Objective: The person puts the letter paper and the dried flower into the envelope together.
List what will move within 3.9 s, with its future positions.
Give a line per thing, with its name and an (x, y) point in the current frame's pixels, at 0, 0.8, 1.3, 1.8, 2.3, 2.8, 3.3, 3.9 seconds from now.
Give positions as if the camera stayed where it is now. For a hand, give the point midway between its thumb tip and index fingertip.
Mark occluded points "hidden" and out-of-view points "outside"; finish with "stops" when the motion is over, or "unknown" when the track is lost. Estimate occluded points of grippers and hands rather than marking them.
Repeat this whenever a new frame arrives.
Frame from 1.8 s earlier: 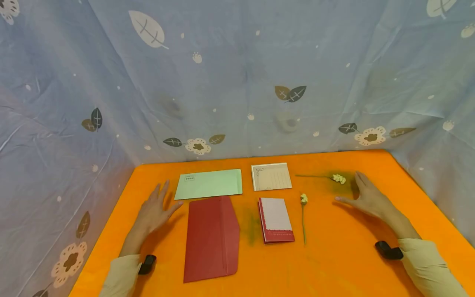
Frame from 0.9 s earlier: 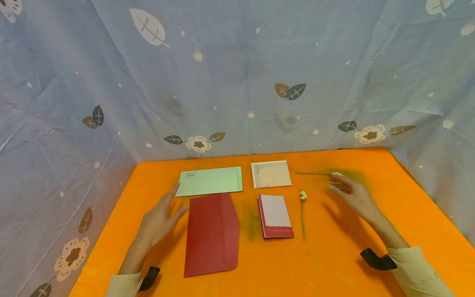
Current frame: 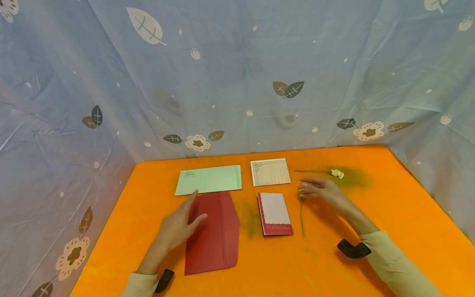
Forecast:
left hand: (203, 205) (211, 212) (215, 213) (223, 215) (227, 219) (229, 225) stops
right hand: (305, 184) (263, 206) (242, 221) (226, 228) (225, 226) (226, 226) (230, 226) (263, 203)

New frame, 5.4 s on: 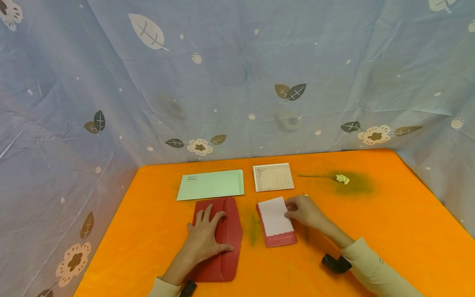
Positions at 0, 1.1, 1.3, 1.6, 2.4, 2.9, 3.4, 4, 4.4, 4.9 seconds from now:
pink and white letter paper: (276, 221) (252, 205) (247, 212) (242, 218) (232, 225) (231, 225) (229, 224) (228, 224) (224, 225) hidden
right hand: (285, 213) (264, 200) (260, 207) (255, 216) (244, 222) (247, 217) (241, 216) (238, 214) (229, 219) (230, 216)

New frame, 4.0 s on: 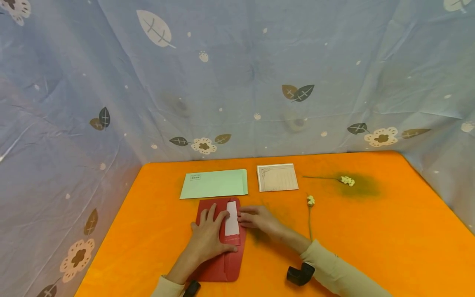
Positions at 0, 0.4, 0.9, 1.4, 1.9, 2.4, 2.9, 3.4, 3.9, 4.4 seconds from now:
dried flower: (310, 212) (310, 212) (310, 212) (310, 212) (310, 212) (312, 213) (308, 213) (298, 209) (283, 210) (257, 206)
right hand: (242, 214) (232, 218) (234, 216) (269, 208) (309, 200) (310, 215) (305, 216) (298, 208) (282, 211) (256, 210)

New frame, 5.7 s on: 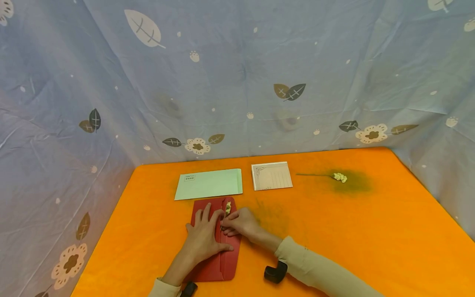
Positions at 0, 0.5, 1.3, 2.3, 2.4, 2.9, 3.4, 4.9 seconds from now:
right hand: (222, 224) (221, 228) (220, 234) (224, 212) (224, 211) (223, 210) (233, 209) (231, 212)

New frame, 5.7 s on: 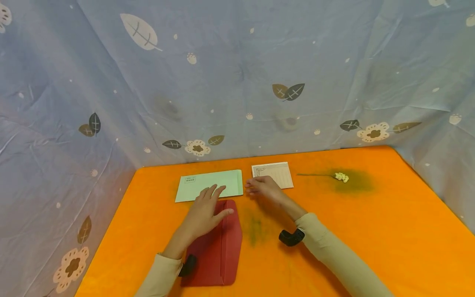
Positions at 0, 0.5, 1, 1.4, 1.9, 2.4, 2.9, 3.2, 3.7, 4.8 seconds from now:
cream lined letter paper: (272, 175) (272, 175) (272, 175) (272, 175) (272, 175) (272, 178) (272, 179) (272, 177) (268, 175) (257, 182)
left hand: (230, 200) (236, 185) stops
right hand: (249, 182) (243, 178) (240, 182) (239, 182) (256, 178) (283, 173) (285, 174) (285, 179) (285, 170) (273, 177)

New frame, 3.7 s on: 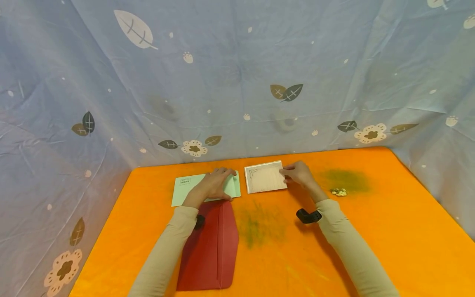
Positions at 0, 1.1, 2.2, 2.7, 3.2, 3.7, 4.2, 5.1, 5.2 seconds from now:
cream lined letter paper: (266, 177) (254, 183) (248, 183) (243, 183) (239, 184) hidden hidden hidden hidden
right hand: (283, 171) (270, 178) (271, 174) (261, 174) (251, 176) (242, 179) (247, 181) (304, 182) (312, 183)

